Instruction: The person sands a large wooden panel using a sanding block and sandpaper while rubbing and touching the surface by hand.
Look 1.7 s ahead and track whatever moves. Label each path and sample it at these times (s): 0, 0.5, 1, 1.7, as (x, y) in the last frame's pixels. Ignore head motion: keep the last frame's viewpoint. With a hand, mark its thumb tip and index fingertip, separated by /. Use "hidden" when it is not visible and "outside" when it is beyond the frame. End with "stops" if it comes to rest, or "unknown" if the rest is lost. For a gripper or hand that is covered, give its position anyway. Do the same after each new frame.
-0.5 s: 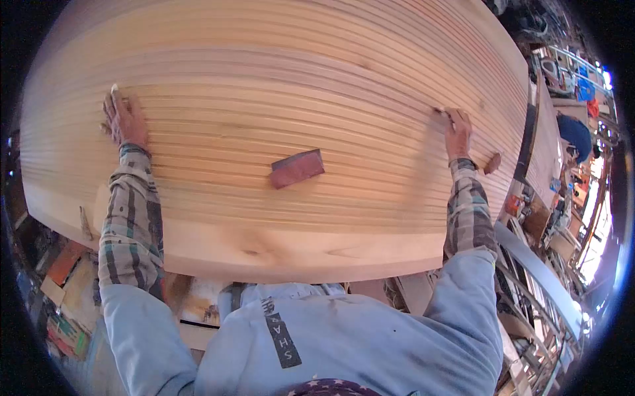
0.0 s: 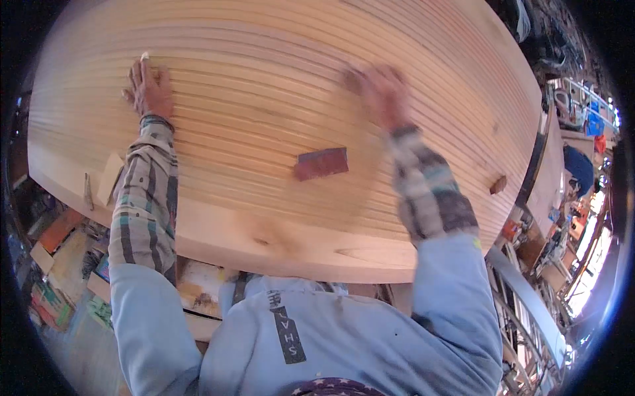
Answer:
small dark folded sandpaper piece: (353, 75) (206, 37) (328, 66) (274, 44)
right hand: (357, 82)/(356, 75) (222, 44)/(218, 33) (335, 66)/(332, 60) (275, 40)/(278, 35)

